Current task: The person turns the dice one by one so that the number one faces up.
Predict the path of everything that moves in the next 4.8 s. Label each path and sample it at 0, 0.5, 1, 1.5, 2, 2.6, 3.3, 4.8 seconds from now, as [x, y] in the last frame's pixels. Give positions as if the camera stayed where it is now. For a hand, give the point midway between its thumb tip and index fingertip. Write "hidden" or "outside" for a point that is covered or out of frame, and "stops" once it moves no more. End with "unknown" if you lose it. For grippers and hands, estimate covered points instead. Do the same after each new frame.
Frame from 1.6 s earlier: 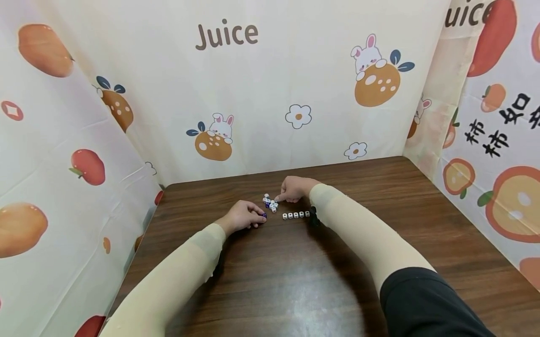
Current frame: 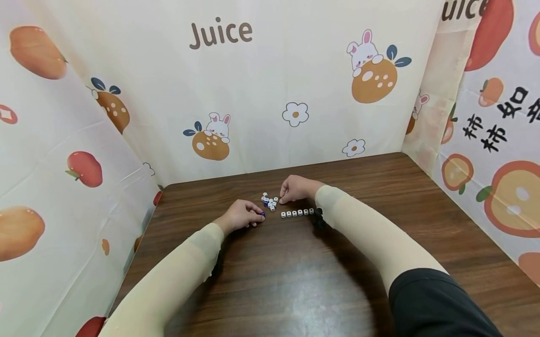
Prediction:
white die: [276, 199] [276, 199] [276, 199] [279, 198] [293, 190] [323, 191] [327, 206] [327, 209]
right hand: [282, 202] [277, 201] [275, 202] [279, 202] [294, 195] [324, 196] [330, 210] [329, 214]

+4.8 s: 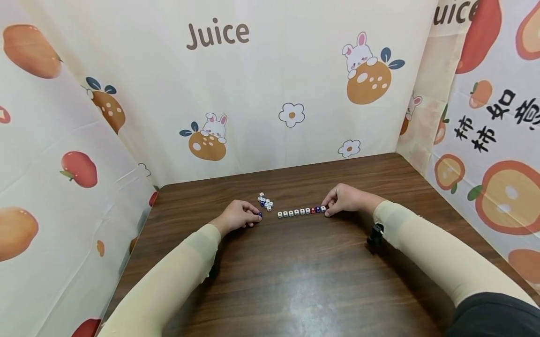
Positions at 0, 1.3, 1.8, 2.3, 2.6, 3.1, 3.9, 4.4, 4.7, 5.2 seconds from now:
blue die: [260, 214] [259, 215] [261, 215] [261, 214] [261, 214] [264, 215] [274, 214] stops
left hand: [260, 219] [258, 216] [257, 217] [261, 218] [261, 219] [264, 220] [274, 220] [274, 220] [267, 215] [264, 212]

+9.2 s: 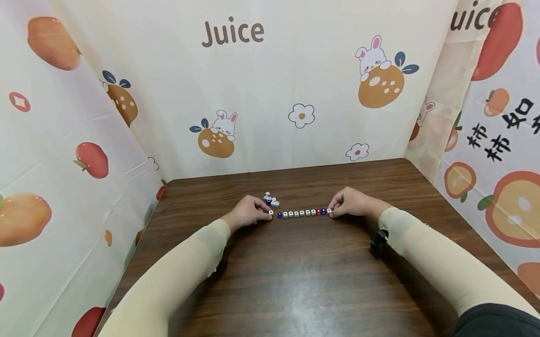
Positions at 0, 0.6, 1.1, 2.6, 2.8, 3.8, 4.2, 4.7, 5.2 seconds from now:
left hand: [272, 217] [272, 219] [273, 220] [263, 202] [264, 202] [262, 206] [264, 203] [264, 205] [262, 208]

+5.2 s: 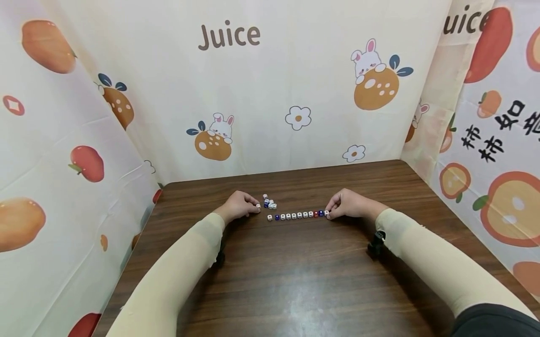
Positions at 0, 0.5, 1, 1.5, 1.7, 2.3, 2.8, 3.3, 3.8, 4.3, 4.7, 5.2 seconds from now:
white die: [258, 206] [258, 206] [258, 207] [258, 208] [258, 207] [258, 207] [258, 208] [257, 207] [256, 208] [257, 207] [260, 211] [262, 216]
left hand: [259, 210] [257, 211] [256, 210] [257, 211] [257, 211] [258, 209] [256, 208] [255, 209] [255, 207] [256, 212] [261, 216] [263, 221]

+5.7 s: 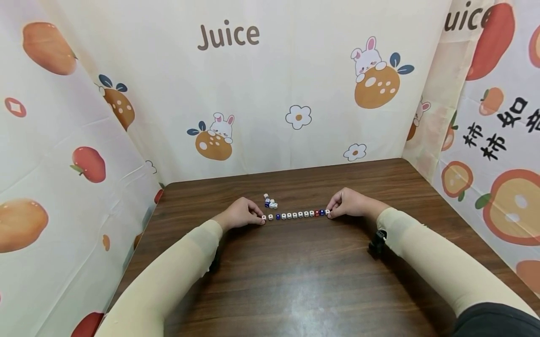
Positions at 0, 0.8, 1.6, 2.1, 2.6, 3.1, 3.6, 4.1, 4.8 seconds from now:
left hand: [264, 223] [263, 223] [260, 212] [262, 193] [261, 199] [260, 202] [258, 202] [258, 204] [263, 205]

